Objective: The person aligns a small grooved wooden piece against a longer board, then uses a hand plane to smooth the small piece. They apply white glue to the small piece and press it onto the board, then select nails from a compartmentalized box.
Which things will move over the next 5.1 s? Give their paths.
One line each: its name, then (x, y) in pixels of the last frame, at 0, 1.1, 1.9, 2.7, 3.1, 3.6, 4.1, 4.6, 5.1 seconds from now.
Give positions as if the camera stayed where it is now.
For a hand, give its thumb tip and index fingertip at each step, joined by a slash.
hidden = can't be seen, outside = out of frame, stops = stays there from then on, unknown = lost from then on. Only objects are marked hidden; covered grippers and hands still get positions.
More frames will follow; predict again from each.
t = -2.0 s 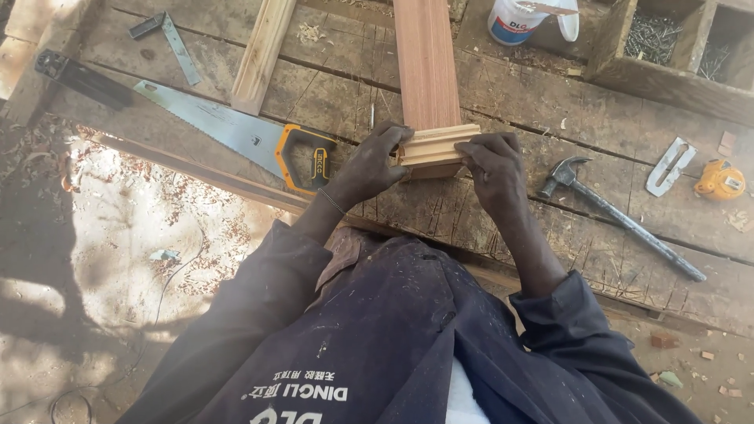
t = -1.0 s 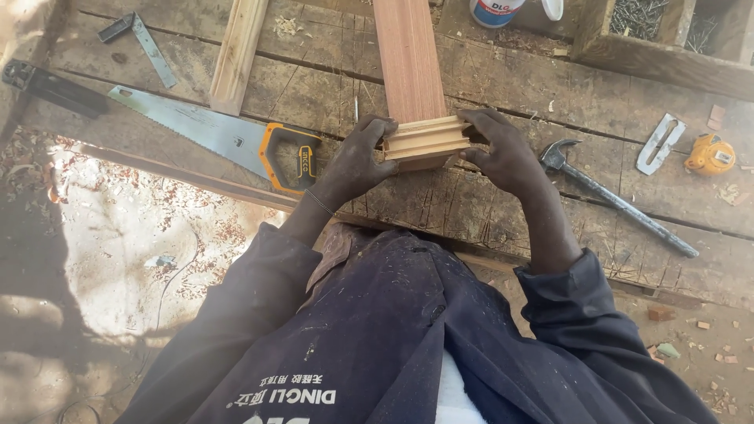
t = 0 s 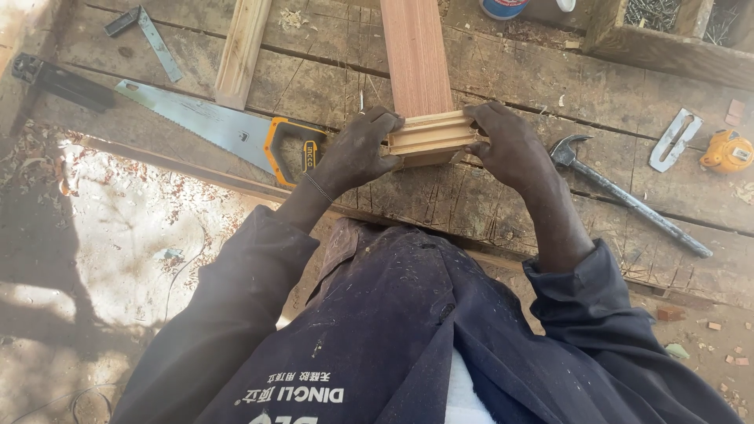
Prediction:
small grooved wooden piece: (432, 133) (420, 136) (407, 137) (232, 142) (100, 145) (60, 132) (54, 130) (66, 131) (61, 128)
metal hand plane: (61, 82) (61, 82) (61, 82) (61, 82) (61, 82) (46, 72) (35, 64) (22, 64) outside
left hand: (401, 159)/(401, 128) (399, 162)/(383, 103) (357, 154)/(357, 126) (249, 164)/(185, 113) (123, 162)/(104, 153) (68, 139)/(59, 141) (60, 122)/(50, 141) (61, 130)/(84, 142) (61, 132)/(80, 141)
right hand: (466, 147)/(465, 111) (432, 153)/(422, 130) (425, 148)/(423, 118) (244, 161)/(225, 130) (147, 138)/(142, 119) (85, 99)/(84, 61) (60, 85)/(64, 46) (42, 82)/(57, 48) outside/(27, 52)

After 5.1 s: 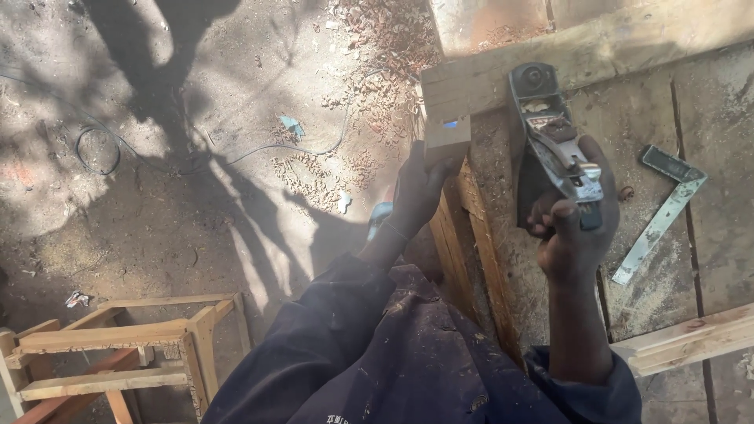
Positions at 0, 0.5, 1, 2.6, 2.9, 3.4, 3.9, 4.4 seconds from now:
small grooved wooden piece: (447, 138) hidden hidden hidden (434, 132) (451, 146) (438, 156) (437, 145)
metal hand plane: (556, 145) (462, 178) (453, 195) (459, 183) (455, 39) (521, 120) (483, 135) (476, 74)
left hand: (448, 159)/(437, 157) (446, 169)/(434, 153) (440, 164)/(432, 150) (399, 157)/(408, 154) (449, 150)/(443, 145) (464, 173)/(435, 136) (452, 172)/(431, 132) (447, 179)/(427, 137)
right hand: (563, 201)/(582, 141) (458, 234)/(490, 180) (447, 237)/(480, 190) (450, 219)/(477, 174) (457, 76)/(490, 30) (525, 170)/(553, 129) (494, 172)/(515, 133) (482, 144)/(508, 109)

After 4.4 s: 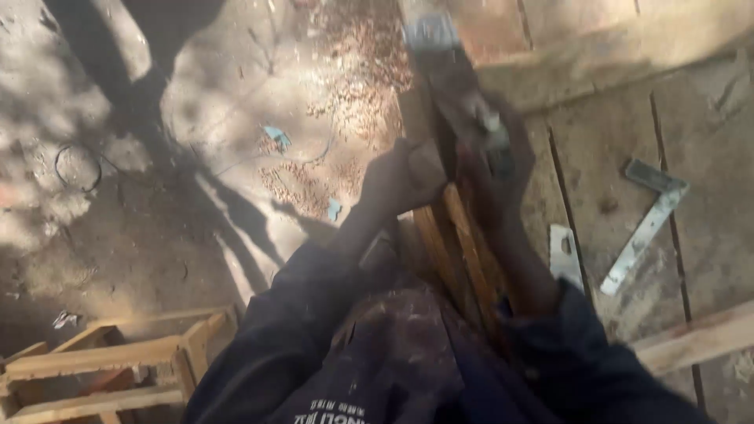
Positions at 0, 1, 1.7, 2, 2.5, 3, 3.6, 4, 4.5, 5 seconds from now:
small grooved wooden piece: (425, 166) (425, 178) (420, 188) (418, 181) (429, 179) (423, 171) (423, 185) (420, 172) (439, 177) (464, 220)
metal hand plane: (459, 100) (470, 169) (460, 193) (469, 212) (470, 182) (448, 105) (452, 143) (447, 135) (483, 101) (508, 142)
left hand: (437, 201)/(415, 158) (439, 195)/(415, 156) (447, 202)/(419, 163) (442, 189)/(419, 160) (441, 198)/(421, 154) (442, 190)/(415, 150) (444, 194)/(415, 149) (443, 196)/(414, 154) (447, 192)/(421, 150) (492, 263)/(468, 194)
right hand: (470, 171)/(494, 134) (479, 211)/(506, 164) (468, 253)/(486, 201) (478, 256)/(498, 203) (485, 229)/(504, 184) (468, 165)/(485, 124) (458, 187)/(484, 134) (464, 199)/(486, 147) (486, 133)/(517, 85) (512, 267)/(554, 250)

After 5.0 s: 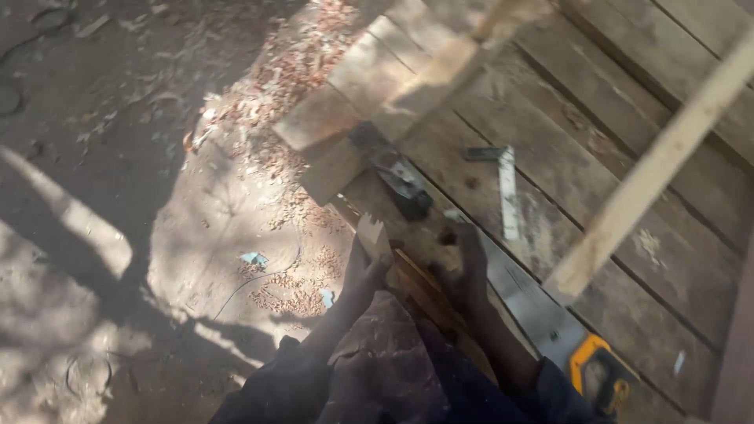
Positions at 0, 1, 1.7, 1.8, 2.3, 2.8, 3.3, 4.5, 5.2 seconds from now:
small grooved wooden piece: (373, 239) outside outside outside outside outside outside outside outside
left hand: (397, 256)/(375, 222) outside outside outside outside outside outside outside outside
right hand: (417, 253)/(440, 229) outside outside outside outside outside outside outside outside

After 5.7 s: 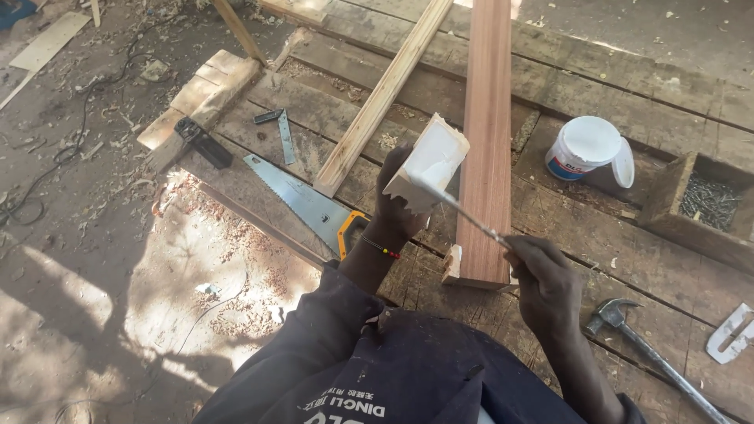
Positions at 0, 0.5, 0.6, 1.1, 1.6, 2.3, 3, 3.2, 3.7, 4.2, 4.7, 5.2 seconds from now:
small grooved wooden piece: (426, 164) (437, 170) (437, 169) (428, 167) (434, 167) (420, 162) (438, 178) (441, 183) (443, 189) (442, 191) (432, 186) (429, 192)
flat wooden glue spreader stick: (457, 208) (474, 204) (475, 196) (467, 208) (459, 204) (468, 214) (506, 185) (499, 185) (505, 186) (480, 201) (510, 187) (511, 185)
left hand: (401, 152)/(426, 153) (409, 155)/(433, 155) (408, 155)/(432, 155) (410, 147)/(434, 150) (418, 152)/(435, 164) (403, 149)/(416, 155) (412, 157)/(433, 161) (417, 164)/(441, 168) (422, 171)/(452, 176) (426, 172)/(455, 179) (412, 171)/(446, 173) (404, 179)/(433, 175)
right hand: (512, 249)/(507, 237) (518, 245)/(513, 232) (520, 244)/(516, 231) (506, 246)/(502, 229) (501, 249)/(493, 231) (512, 261)/(510, 243) (537, 240)/(533, 224) (534, 239)/(533, 220) (542, 242)/(541, 222) (536, 246)/(532, 227) (553, 249)/(550, 227) (547, 245)/(549, 221)

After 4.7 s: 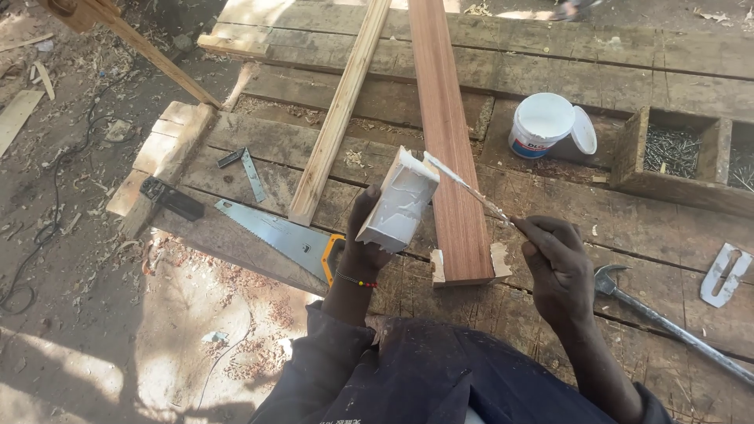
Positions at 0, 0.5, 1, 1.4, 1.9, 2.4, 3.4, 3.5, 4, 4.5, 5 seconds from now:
small grooved wooden piece: (398, 201) (399, 205) (403, 211) (408, 217) (399, 205) (399, 201) (410, 211) (407, 208) (413, 203) (420, 216) (421, 224)
flat wooden glue spreader stick: (470, 190) (470, 187) (476, 179) (466, 179) (455, 196) (462, 203) (472, 189) (459, 208) (432, 227) (462, 185) (579, 134)
left hand: (374, 191)/(410, 184) (372, 198)/(400, 187) (377, 206)/(402, 194) (386, 206)/(412, 196) (376, 193)/(400, 190) (372, 190)/(397, 184) (377, 193)/(403, 185) (377, 192)/(403, 185) (382, 191)/(409, 182) (390, 196)/(416, 187) (403, 219)/(428, 206)
right hand: (524, 242)/(517, 221) (517, 240)/(513, 216) (521, 234)/(519, 211) (512, 234)/(510, 210) (507, 244)/(503, 223) (509, 254)/(502, 234) (520, 236)/(515, 217) (511, 248)/(505, 232) (492, 261)/(482, 245) (510, 235)/(506, 215) (595, 157)/(599, 155)

